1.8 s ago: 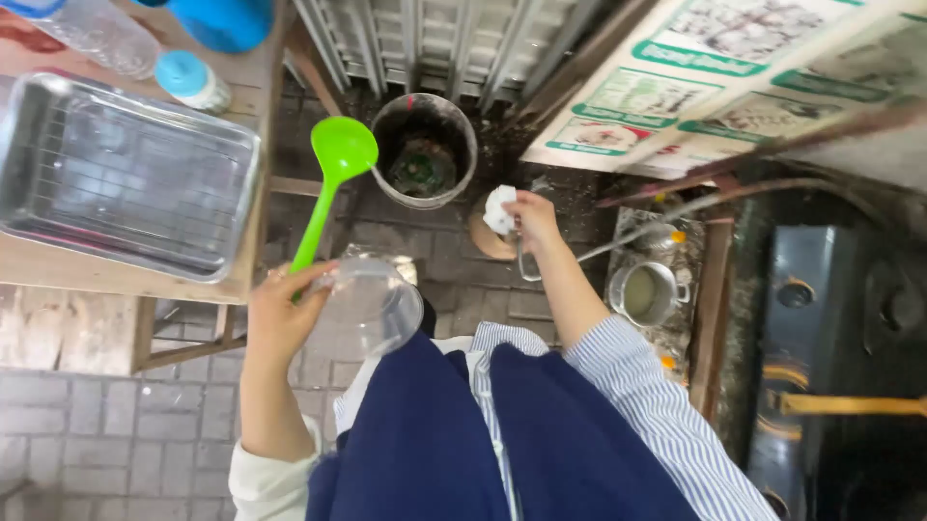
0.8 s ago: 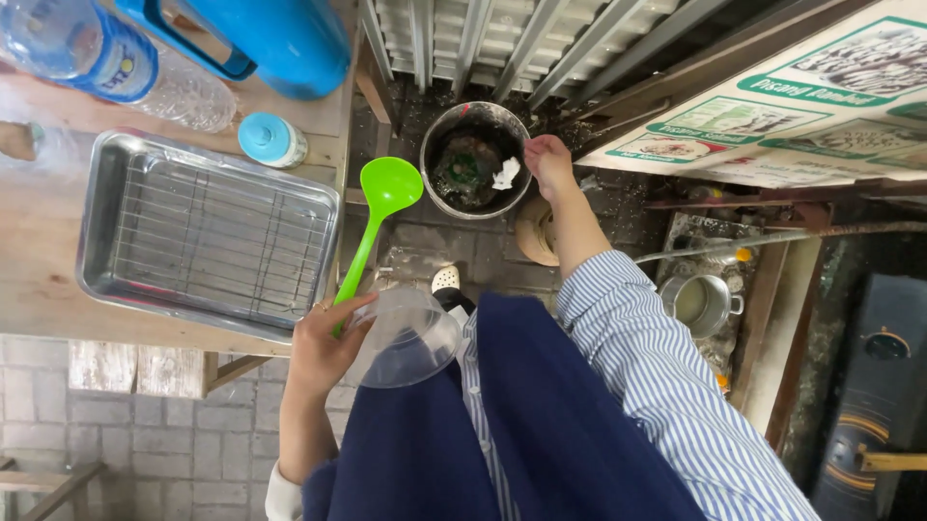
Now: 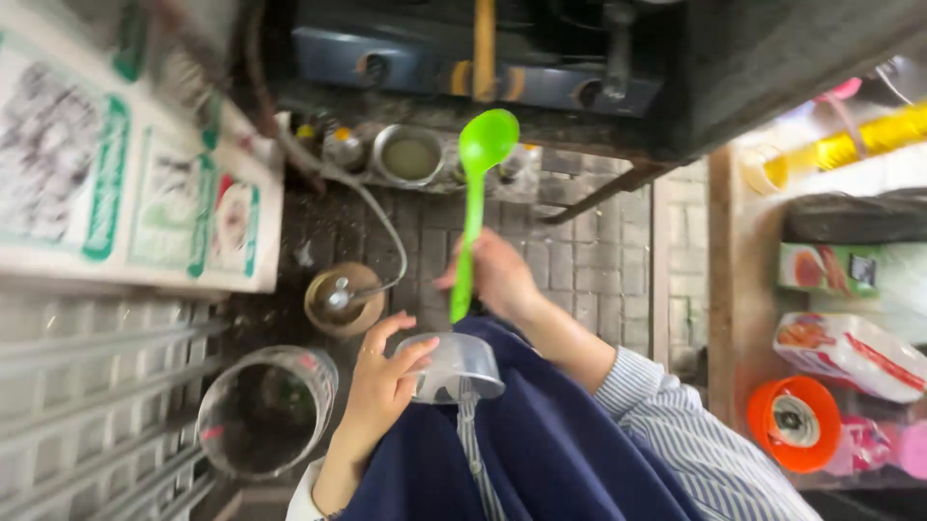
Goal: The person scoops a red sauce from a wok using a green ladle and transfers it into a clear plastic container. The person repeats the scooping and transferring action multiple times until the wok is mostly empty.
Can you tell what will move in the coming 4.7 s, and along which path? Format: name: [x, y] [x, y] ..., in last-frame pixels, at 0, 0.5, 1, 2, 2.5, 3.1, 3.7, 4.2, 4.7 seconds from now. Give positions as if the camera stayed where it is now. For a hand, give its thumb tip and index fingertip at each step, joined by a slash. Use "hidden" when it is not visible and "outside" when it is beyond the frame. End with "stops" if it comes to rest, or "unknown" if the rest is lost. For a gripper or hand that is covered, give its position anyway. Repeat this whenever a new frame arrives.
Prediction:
green plastic ladle: [477, 181] outside outside outside outside outside outside outside outside
clear round plastic container: [449, 369] [527, 180] [581, 87] [525, 60] [595, 77] [620, 82] [465, 73] [435, 58] [426, 61]
left hand: [406, 361]/[435, 342] [516, 161]/[521, 149] [554, 58]/[577, 60] [510, 22]/[539, 33] [605, 48]/[621, 68] [600, 46]/[607, 53] [437, 39]/[443, 35] [404, 29]/[415, 28] [394, 19]/[405, 33]
right hand: [472, 245]/[460, 249] [781, 21]/outside outside [726, 2]/[732, 11] [704, 26]/[694, 28] [691, 2]/[680, 9] outside outside outside

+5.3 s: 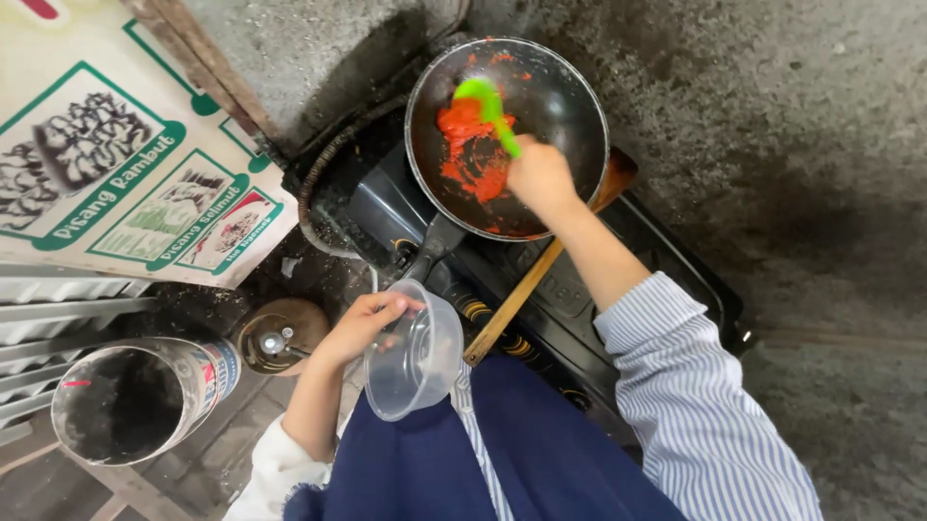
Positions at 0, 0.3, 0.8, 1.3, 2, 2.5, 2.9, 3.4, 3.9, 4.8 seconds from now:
green plastic ladle: [492, 114] [472, 121] [477, 131] [523, 116] [457, 188] [525, 148] [537, 142] [521, 171] [509, 157] [539, 138]
clear round plastic container: [413, 349] [412, 351] [411, 348] [411, 349] [414, 351] [358, 250] [352, 200] [347, 208] [332, 215] [319, 227]
left hand: [408, 302]/[421, 306] [408, 300]/[419, 306] [405, 300]/[416, 304] [404, 300]/[416, 304] [413, 304]/[426, 306] [307, 245]/[331, 225] [309, 222]/[309, 206] [302, 229]/[304, 214] [288, 235]/[291, 221] [275, 247]/[277, 233]
right hand: [518, 162]/[519, 156] [517, 186]/[504, 162] [531, 166]/[519, 150] [543, 167]/[547, 161] [513, 205]/[508, 196] [567, 187]/[563, 169] [585, 197]/[579, 175] [548, 219]/[545, 197] [555, 218]/[541, 185] [561, 217]/[559, 173]

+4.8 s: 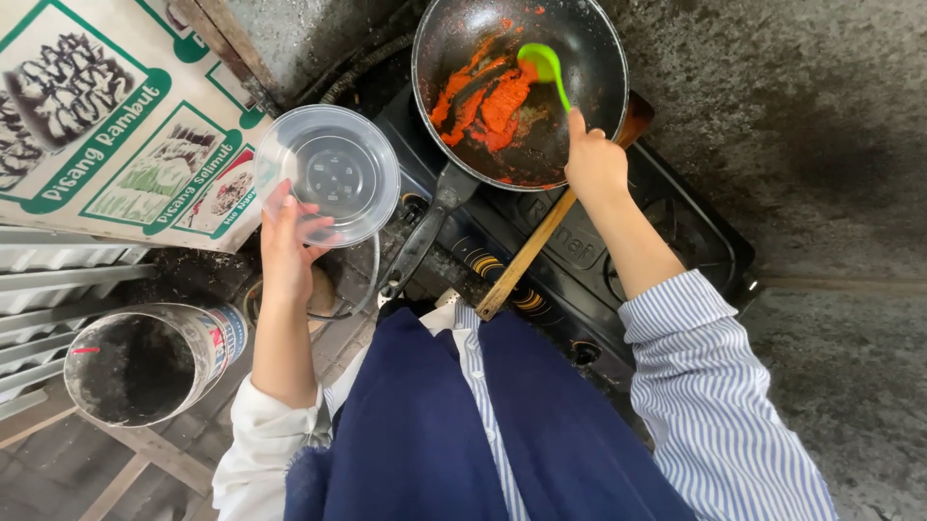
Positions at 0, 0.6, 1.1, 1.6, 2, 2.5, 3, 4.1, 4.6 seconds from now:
green plastic ladle: [555, 74] [558, 69] [539, 106] [535, 115] [530, 114] [526, 113] [535, 101] [141, 312] outside
clear round plastic container: [327, 175] [320, 180] [320, 180] [324, 181] [322, 184] [323, 185] [320, 182] [168, 431] outside
left hand: [285, 197]/[283, 183] [283, 202]/[283, 186] [279, 201]/[281, 188] [283, 202]/[283, 189] [282, 206]/[282, 193] [283, 208]/[283, 194] [280, 205]/[280, 192] [141, 475]/[148, 459] outside
right hand: [577, 160]/[576, 112] [588, 150]/[577, 102] [572, 163]/[568, 140] [568, 171]/[565, 145] [563, 171]/[560, 145] [557, 162]/[553, 139] [564, 155]/[557, 130] [258, 353]/[227, 322] [12, 474]/outside

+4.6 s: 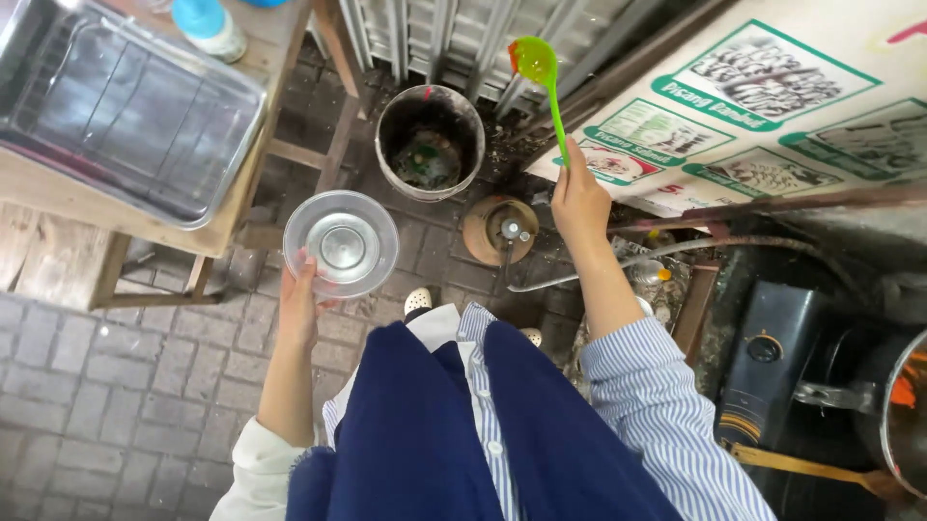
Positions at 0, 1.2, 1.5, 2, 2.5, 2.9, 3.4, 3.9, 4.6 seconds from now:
green plastic ladle: [550, 90] [498, 70] [494, 77] [488, 78] [561, 95] [921, 324] outside [919, 378] outside
clear round plastic container: [340, 245] [315, 259] [312, 264] [314, 266] [362, 230] [586, 232] [805, 379] [805, 393] [811, 387]
left hand: [309, 258]/[303, 252] [283, 275]/[276, 272] [282, 278]/[275, 275] [285, 281]/[279, 280] [328, 242]/[321, 236] [563, 243]/[558, 220] [809, 366]/[811, 364] [816, 371]/[812, 371] [814, 368]/[812, 372]
right hand: [564, 168]/[567, 137] [518, 156]/[517, 119] [513, 156]/[513, 121] [504, 154]/[505, 123] [575, 176]/[583, 151] [846, 398]/[883, 386] outside [919, 447]/[919, 426] outside

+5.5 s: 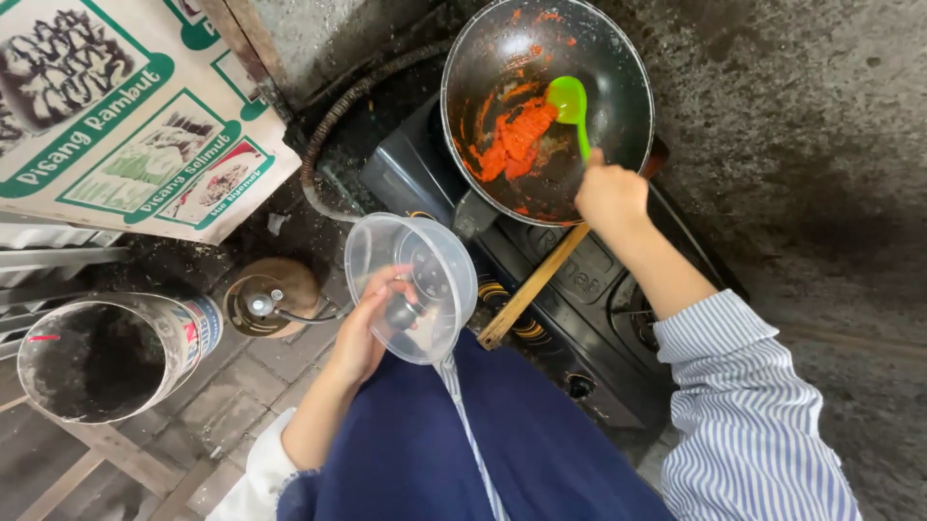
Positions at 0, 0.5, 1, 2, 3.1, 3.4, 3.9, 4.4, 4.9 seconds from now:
green plastic ladle: [577, 116] [517, 185] [556, 135] [542, 163] [550, 161] [661, 99] [567, 142] [517, 182] [565, 145]
clear round plastic container: [411, 287] [415, 288] [412, 275] [506, 153] [508, 158] [460, 127] [349, 241] [365, 246] [413, 179]
left hand: [382, 289]/[406, 268] [377, 284]/[408, 267] [362, 270]/[399, 256] [441, 148]/[446, 134] [444, 152]/[446, 136] [407, 148]/[399, 130] [298, 284]/[328, 259] [314, 292]/[340, 258] [365, 222]/[357, 196]
right hand: [591, 186]/[595, 164] [558, 221]/[549, 207] [612, 175]/[597, 161] [597, 270]/[587, 236] [604, 269]/[597, 233] [672, 216]/[672, 177] [585, 199]/[587, 184] [564, 213]/[552, 195] [595, 257]/[599, 217]

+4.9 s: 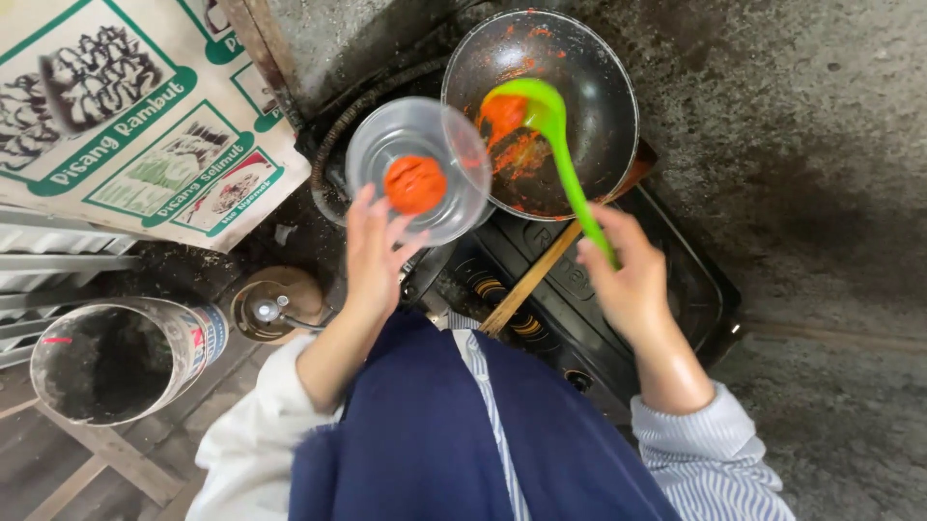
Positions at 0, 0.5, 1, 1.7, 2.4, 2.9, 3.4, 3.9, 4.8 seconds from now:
green plastic ladle: [558, 137] [513, 176] [577, 131] [501, 167] [514, 159] [490, 178] [493, 167] [592, 111] [508, 147]
clear round plastic container: [419, 171] [473, 158] [396, 167] [361, 230] [432, 170] [456, 168] [454, 161] [417, 153] [375, 235]
left hand: [374, 208]/[367, 187] [427, 185]/[418, 166] [351, 200]/[353, 183] [314, 265]/[337, 244] [379, 203]/[383, 181] [404, 196]/[402, 172] [405, 187]/[400, 162] [373, 180]/[379, 162] [324, 253]/[362, 244]
right hand: [587, 241]/[589, 203] [568, 269]/[561, 237] [612, 178]/[605, 154] [533, 211]/[520, 188] [557, 256]/[554, 222] [558, 267]/[545, 237] [556, 259]/[546, 227] [622, 176]/[622, 145] [549, 196]/[542, 178]

